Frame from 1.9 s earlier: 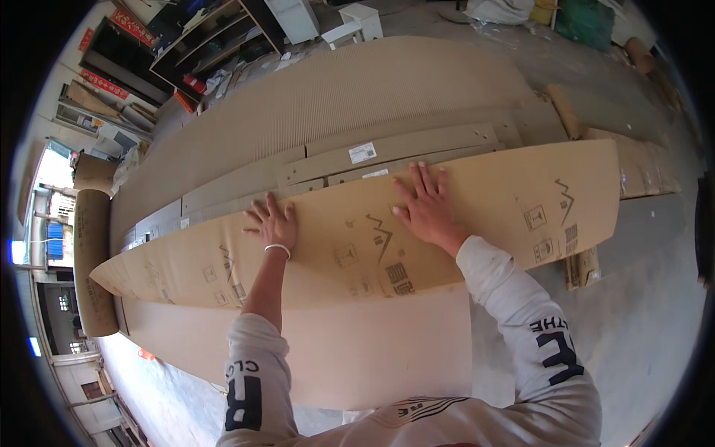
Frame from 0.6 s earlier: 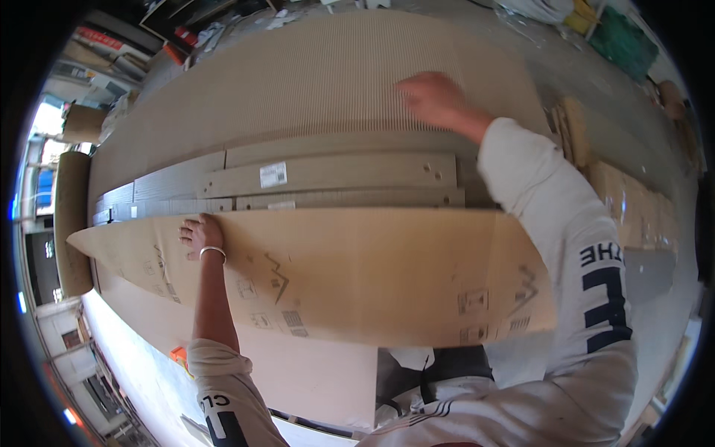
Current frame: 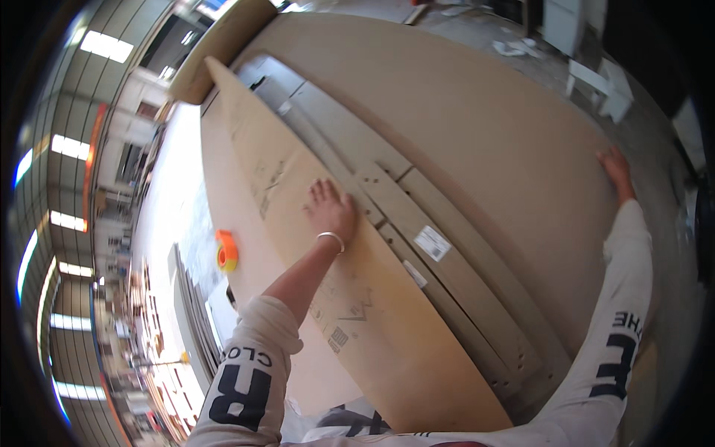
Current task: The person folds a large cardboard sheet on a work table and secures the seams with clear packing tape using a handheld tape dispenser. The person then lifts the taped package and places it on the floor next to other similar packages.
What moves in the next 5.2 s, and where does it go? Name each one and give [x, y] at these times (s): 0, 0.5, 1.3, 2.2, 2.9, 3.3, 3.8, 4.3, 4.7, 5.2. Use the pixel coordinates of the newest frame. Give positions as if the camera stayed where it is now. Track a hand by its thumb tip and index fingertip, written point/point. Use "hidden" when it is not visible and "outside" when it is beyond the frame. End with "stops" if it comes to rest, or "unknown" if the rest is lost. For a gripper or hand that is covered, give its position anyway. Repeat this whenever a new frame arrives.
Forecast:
large printed brown cardboard sheet: [357, 235] [364, 210] [336, 226] [395, 239] [367, 241] [351, 243] [351, 227] [331, 218] [355, 239] [360, 253]
left hand: [344, 195]/[323, 180] [359, 189]/[334, 174] [371, 187]/[348, 169] [370, 191]/[350, 169] [368, 210]/[349, 179] [367, 210]/[350, 182] [365, 219]/[356, 194] [349, 221]/[358, 202] [335, 309]/[349, 280] [334, 321]/[346, 312]
right hand: [598, 152]/[612, 142] [628, 134]/[632, 115] [429, 405]/[427, 408] [347, 393]/[362, 395] [640, 171]/[653, 164] [444, 422]/[446, 423] [426, 392]/[427, 391] [414, 381]/[428, 380] [414, 375]/[426, 375] [418, 366]/[426, 369]

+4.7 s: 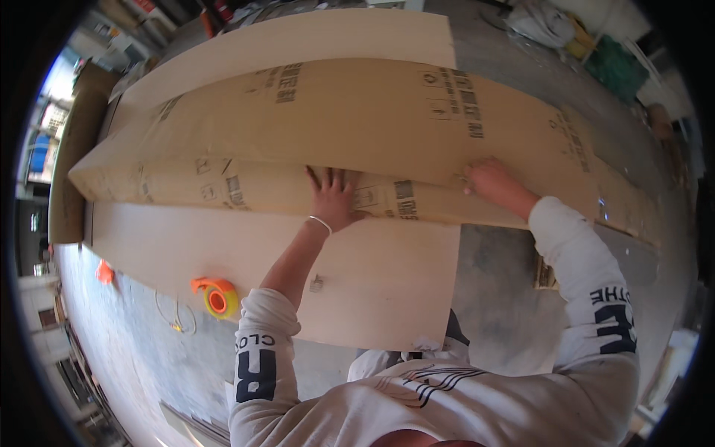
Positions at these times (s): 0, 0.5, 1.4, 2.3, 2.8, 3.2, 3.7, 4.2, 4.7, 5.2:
large printed brown cardboard sheet: [341, 134] [354, 138] [396, 118] [308, 136] [316, 136] [299, 147] [286, 132] [334, 122] [398, 118] [376, 108]
orange tape dispenser with clear tape roll: [217, 297] [217, 297] [217, 297] [217, 297] [217, 297] [217, 297] [215, 289] [292, 150] [496, 50] [509, 82]
left hand: [365, 217]/[360, 170] [377, 220]/[378, 203] [442, 82]/[426, 67] [445, 97]/[430, 76] [441, 94]/[428, 73] [439, 147]/[429, 121] [242, 280]/[216, 271] [315, 188]/[312, 166] [493, 76]/[499, 64] [524, 118]/[534, 106]
right hand: [468, 189]/[474, 180] [461, 186]/[467, 182] [422, 211]/[427, 181] [428, 193]/[435, 171] [425, 185]/[430, 169] [412, 186]/[422, 161] [430, 175]/[435, 155] [413, 186]/[422, 164] [404, 201]/[412, 174] [555, 109]/[546, 102]

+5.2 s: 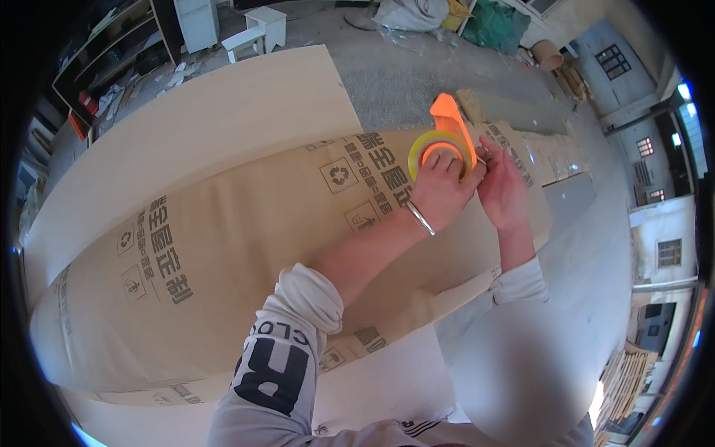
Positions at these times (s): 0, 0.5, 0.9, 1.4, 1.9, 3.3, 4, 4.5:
large printed brown cardboard sheet: [279, 240] [284, 246] [288, 248] [297, 247] [307, 244] [301, 269] [302, 276] [299, 274]
orange tape dispenser with clear tape roll: [445, 143] [467, 168] [455, 166] [442, 175] [438, 182] [473, 337] [456, 339] [463, 346]
left hand: [468, 180]/[481, 164] [452, 127]/[444, 122] [420, 130]/[423, 139] [376, 113]/[373, 114] [403, 121]/[391, 117] [405, 311]/[411, 259] [412, 309]/[431, 270] [438, 299]/[444, 262]
right hand: [502, 153]/[485, 142] [498, 159]/[475, 148] [482, 156]/[468, 147] [458, 154]/[450, 153] [453, 160]/[440, 152] [464, 324]/[461, 302] [450, 328]/[449, 309] [458, 337]/[455, 319]

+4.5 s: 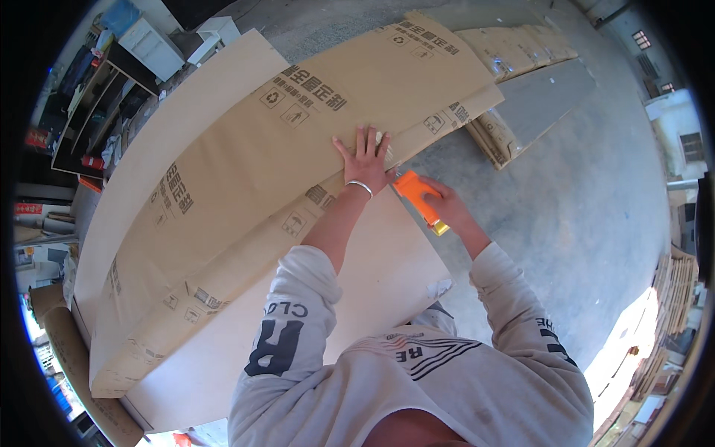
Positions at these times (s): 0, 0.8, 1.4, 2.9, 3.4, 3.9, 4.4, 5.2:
large printed brown cardboard sheet: [268, 173] [269, 169] [275, 180] [213, 237] [206, 236] [198, 245] [190, 252] [175, 265]
orange tape dispenser with clear tape roll: [421, 200] [408, 186] [447, 252] [176, 211] [159, 228] [172, 237] stops
left hand: [394, 168]/[385, 134] [394, 168]/[387, 135] [395, 162]/[396, 143] [198, 150]/[196, 152] [177, 165]/[176, 173] [176, 163]/[176, 169] [172, 169]/[172, 169] [165, 172]/[168, 175]
right hand: [423, 198]/[420, 184] [403, 186]/[401, 181] [449, 243]/[450, 232] [167, 204]/[176, 184] [148, 223]/[159, 205] [164, 232]/[173, 214] [164, 226]/[170, 208] [162, 229]/[168, 210]

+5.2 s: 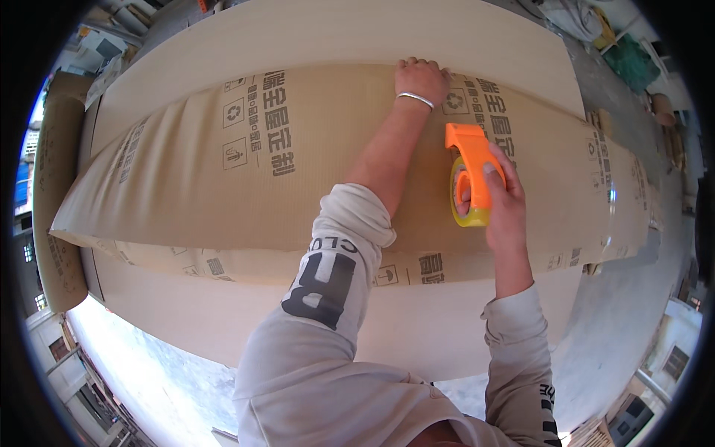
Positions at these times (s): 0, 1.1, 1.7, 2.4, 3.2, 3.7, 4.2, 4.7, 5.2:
large printed brown cardboard sheet: [341, 168] [372, 178] [355, 182] [355, 176] [343, 176] [333, 180] [274, 187] [188, 196] [135, 182]
orange tape dispenser with clear tape roll: [473, 174] [444, 320] [443, 323] [434, 323] [443, 306] [455, 332] [399, 349] [302, 330] [222, 317]
left hand: [444, 70]/[427, 72] [448, 93]/[430, 67] [404, 260]/[418, 208] [419, 241]/[425, 205] [432, 268]/[454, 254] [448, 272]/[467, 245] [403, 256]/[419, 233] [140, 222]/[126, 208] [103, 190]/[98, 181]
right hand: [486, 165]/[487, 143] [450, 332]/[457, 310] [450, 330]/[458, 305] [439, 324]/[446, 301] [451, 289]/[444, 285] [460, 311]/[452, 315] [423, 348]/[412, 327] [306, 327]/[303, 306] [215, 308]/[226, 293]

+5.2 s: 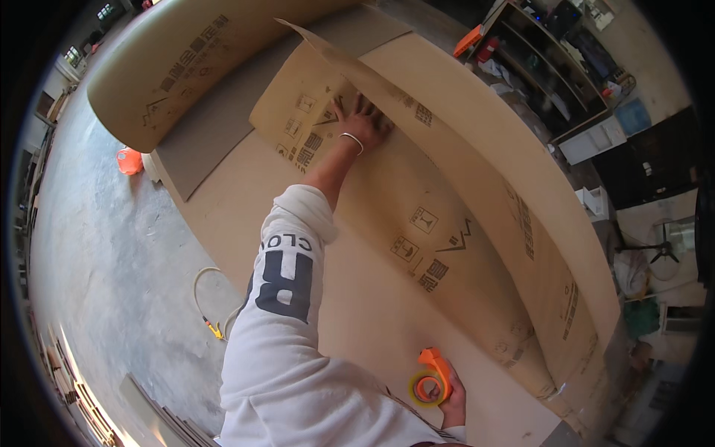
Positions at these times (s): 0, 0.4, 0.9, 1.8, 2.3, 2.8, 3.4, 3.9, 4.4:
large printed brown cardboard sheet: [458, 201] [441, 197] [419, 178] [443, 206] [498, 262] [490, 264] [487, 264] [505, 282] [502, 289]
orange tape dispenser with clear tape roll: [431, 379] [439, 384] [430, 371] [476, 252] [465, 262] [532, 350] [552, 340] [549, 339] [548, 354]
left hand: [388, 126]/[381, 104] [354, 101]/[350, 90] [410, 190]/[412, 161] [390, 164]/[385, 141] [414, 244]/[427, 219] [407, 257]/[429, 214] [373, 244]/[400, 211] [393, 246]/[399, 223] [548, 261]/[546, 237]
right hand: [454, 375]/[444, 361] [464, 381]/[454, 370] [455, 362]/[443, 353] [506, 250]/[494, 250] [496, 259]/[486, 255] [549, 346]/[547, 342] [568, 346]/[566, 339] [551, 345]/[557, 339] [551, 363]/[558, 357]

